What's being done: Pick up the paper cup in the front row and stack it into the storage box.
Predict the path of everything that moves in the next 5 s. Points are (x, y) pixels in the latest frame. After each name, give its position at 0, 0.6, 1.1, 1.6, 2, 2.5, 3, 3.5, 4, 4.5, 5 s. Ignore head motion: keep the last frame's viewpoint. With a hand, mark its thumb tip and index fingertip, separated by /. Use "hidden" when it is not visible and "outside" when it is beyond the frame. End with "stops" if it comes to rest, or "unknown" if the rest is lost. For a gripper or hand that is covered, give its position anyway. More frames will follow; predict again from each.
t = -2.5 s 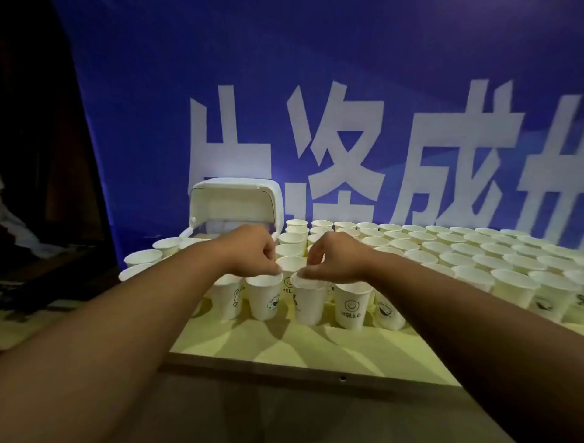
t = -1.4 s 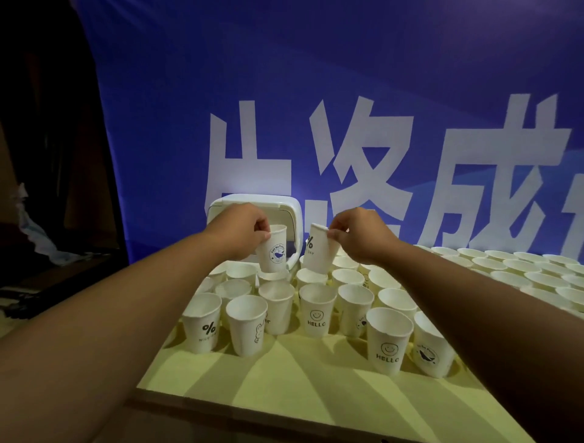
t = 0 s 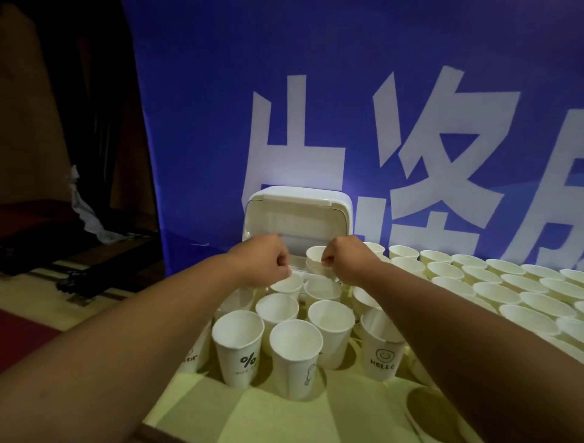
paper cup with percent sign: (319, 260) (320, 273) (320, 273) hidden hidden hidden hidden hidden hidden hidden hidden
paper cup with percent sign: (238, 348) (238, 348) (242, 356) (287, 278) (317, 234) (324, 255) hidden hidden hidden hidden hidden
paper cup with line drawing: (296, 358) (296, 358) (295, 362) (335, 272) (355, 232) (355, 221) (325, 243) (319, 256) hidden hidden hidden
HELLO smiley paper cup: (492, 411) (492, 411) (492, 411) (492, 411) (492, 411) (492, 411) (492, 411) (492, 411) (492, 411) (492, 411) (479, 384)
paper cup with whale logo: (567, 437) (567, 437) (567, 437) (567, 437) (567, 437) (567, 437) (567, 437) (567, 437) (567, 437) (576, 441) (580, 439)
left hand: (289, 271)/(283, 277) (267, 319)/(250, 321) (245, 351)/(239, 346) (280, 249)/(279, 261) (311, 227)/(311, 238) (318, 254)/(315, 249) (300, 262)/(304, 264) (295, 269)/(297, 276) (378, 300)/(374, 304) (467, 403)/(482, 389) (475, 353)/(473, 365)
right hand: (330, 266)/(325, 258) (302, 298)/(310, 299) (305, 363)/(299, 349) (350, 251)/(348, 255) (368, 224)/(368, 221) (366, 219)/(367, 215) (339, 248)/(333, 240) (332, 267)/(328, 251) (429, 298)/(424, 294) (571, 408)/(580, 400) (582, 398)/(574, 386)

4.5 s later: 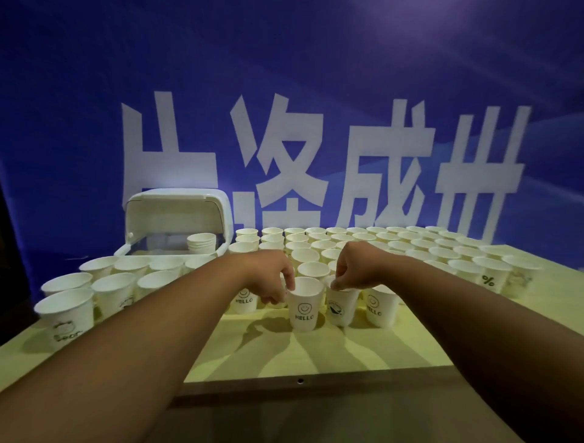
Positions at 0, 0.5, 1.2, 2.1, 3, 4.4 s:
HELLO smiley paper cup: (305, 303) (292, 287) (195, 219) hidden hidden hidden
paper cup with whale logo: (340, 304) (336, 298) (239, 220) (203, 215) (202, 234) hidden
HELLO smiley paper cup: (381, 305) (381, 305) hidden hidden hidden (354, 295)
left hand: (281, 296)/(292, 289) (280, 265)/(278, 271) (183, 211)/(184, 213) (189, 240)/(194, 234) (202, 242)/(199, 246) (279, 275)/(284, 261)
right hand: (330, 284)/(337, 280) (331, 275)/(331, 272) (249, 212)/(251, 210) (217, 221)/(213, 213) (238, 235)/(239, 235) (349, 271)/(347, 272)

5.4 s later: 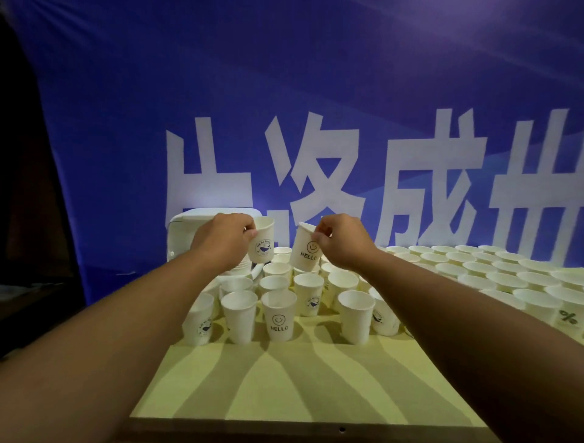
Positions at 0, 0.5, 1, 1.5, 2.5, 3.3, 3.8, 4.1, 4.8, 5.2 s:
HELLO smiley paper cup: (307, 247) (267, 227) (249, 223) (234, 251) hidden hidden hidden hidden hidden hidden
paper cup with whale logo: (261, 239) (232, 234) (239, 256) hidden hidden hidden hidden hidden hidden hidden
white paper cup: (239, 316) (239, 316) (239, 316) (239, 316) (242, 317) (228, 240) (236, 231) (234, 224) (243, 245) (254, 242)
HELLO smiley paper cup: (279, 314) (279, 314) (279, 314) (279, 314) (279, 317) (262, 243) (267, 216) (266, 211) (269, 254) (281, 256)
left hand: (254, 228)/(252, 236) (224, 232)/(223, 240) (230, 259)/(228, 260) (207, 261)/(204, 269) (235, 309)/(237, 307) (215, 228)/(217, 234) (226, 226)/(228, 232) (223, 222)/(225, 224) (235, 231)/(235, 235) (247, 220)/(248, 219)
right hand: (315, 233)/(316, 232) (276, 228)/(276, 224) (258, 224)/(256, 220) (244, 257)/(238, 248) (272, 311)/(273, 305) (267, 230)/(266, 230) (270, 212)/(272, 208) (268, 208)/(271, 204) (258, 236)/(251, 216) (266, 234)/(262, 228)

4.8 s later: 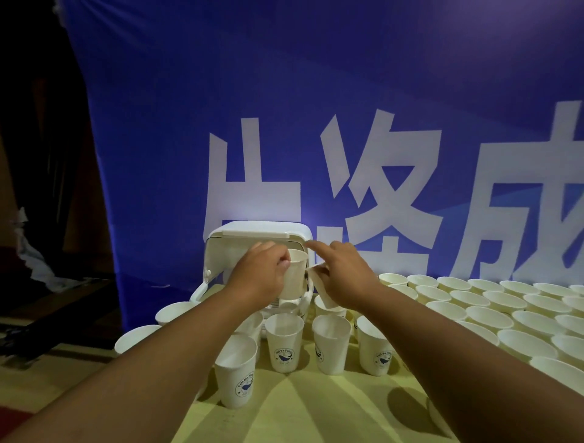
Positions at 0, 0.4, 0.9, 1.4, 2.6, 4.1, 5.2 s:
white paper cup: (292, 273) (307, 271) (329, 254) (331, 257) (318, 255) (288, 279) hidden
HELLO smiley paper cup: (324, 286) (339, 290) (364, 285) (362, 284) (355, 287) (288, 248) (276, 284)
left hand: (285, 258)/(286, 263) (303, 246)/(303, 244) (300, 291)/(286, 274) (300, 299)/(295, 287) (295, 274)/(285, 242) (280, 288)/(278, 272) (190, 364)/(187, 362)
right hand: (313, 265)/(305, 239) (325, 264)/(318, 255) (348, 255)/(345, 246) (350, 259)/(347, 250) (339, 258)/(334, 248) (296, 246)/(295, 243) (227, 385)/(234, 366)

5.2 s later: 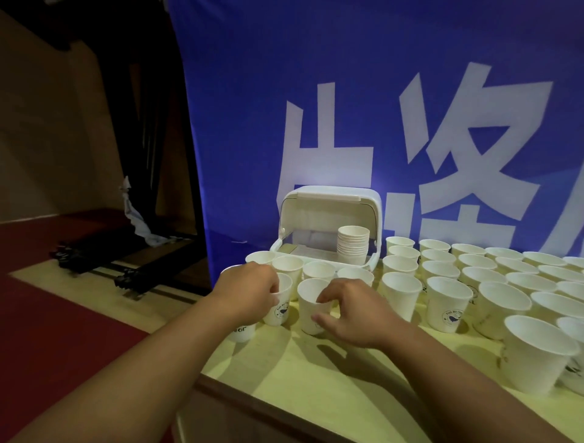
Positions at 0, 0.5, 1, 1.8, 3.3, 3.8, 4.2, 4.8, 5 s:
paper cup with whale logo: (277, 300) (316, 259) (349, 205) hidden hidden hidden hidden hidden hidden
paper cup with whale logo: (314, 306) (358, 247) (379, 201) (363, 209) (356, 231) hidden hidden hidden hidden
paper cup with bear print: (242, 329) (242, 329) (242, 329) (242, 329) (242, 320) (287, 277) (346, 206) (357, 229) hidden
paper cup with whale logo: (318, 273) (318, 273) (318, 273) (318, 273) (319, 288) (330, 247) (384, 196) (379, 187) (369, 196)
left hand: (279, 293)/(276, 292) (306, 241)/(306, 248) (343, 200)/(345, 204) (345, 225)/(349, 223) (262, 302)/(250, 296) (290, 244)/(284, 253) (339, 193)/(338, 198) (352, 224)/(355, 225) (354, 225)/(359, 226)
right hand: (310, 311)/(314, 300) (377, 237)/(372, 245) (386, 195)/(384, 197) (372, 206)/(370, 206) (310, 284)/(315, 281) (333, 235)/(332, 240) (392, 194)/(392, 190) (386, 192)/(384, 188) (377, 199)/(375, 197)

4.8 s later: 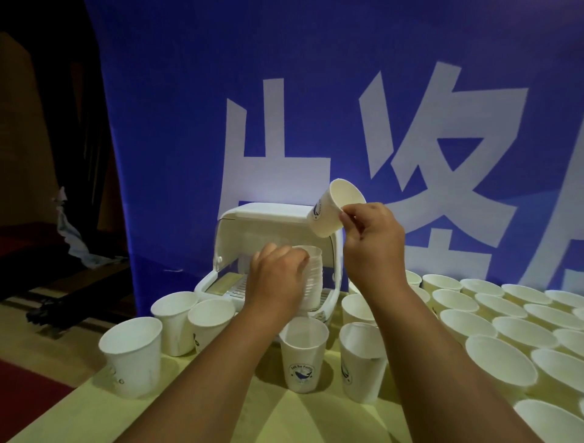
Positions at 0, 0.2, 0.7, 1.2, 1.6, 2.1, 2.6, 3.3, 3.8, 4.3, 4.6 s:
paper cup with whale logo: (333, 207) (320, 220) (311, 244) (303, 258) (304, 258) (304, 258) hidden hidden hidden hidden hidden
paper cup with whale logo: (304, 354) (304, 354) (304, 354) (304, 354) (304, 354) (304, 355) (314, 291) (366, 206) (335, 219) (307, 249) (308, 256)
paper cup with dark print: (211, 322) (211, 322) (211, 322) (211, 322) (211, 322) (227, 309) (246, 294) (316, 239) (312, 258) hidden hidden
left hand: (302, 256)/(306, 256) (302, 258)/(310, 258) (290, 263)/(290, 275) (293, 269)/(291, 278) (277, 273)/(276, 284) (239, 308)/(229, 304) (243, 276)/(240, 288) (310, 224)/(310, 232) (326, 270)/(305, 252) (323, 275)/(295, 242) (319, 279)/(298, 243)
right hand: (343, 214)/(341, 208) (332, 223)/(329, 221) (318, 255)/(313, 244) (308, 272)/(305, 258) (304, 257)/(302, 244) (281, 358)/(297, 335) (314, 271)/(315, 275) (382, 205)/(384, 198) (345, 223)/(342, 222) (311, 260)/(307, 256) (312, 244)/(323, 233)

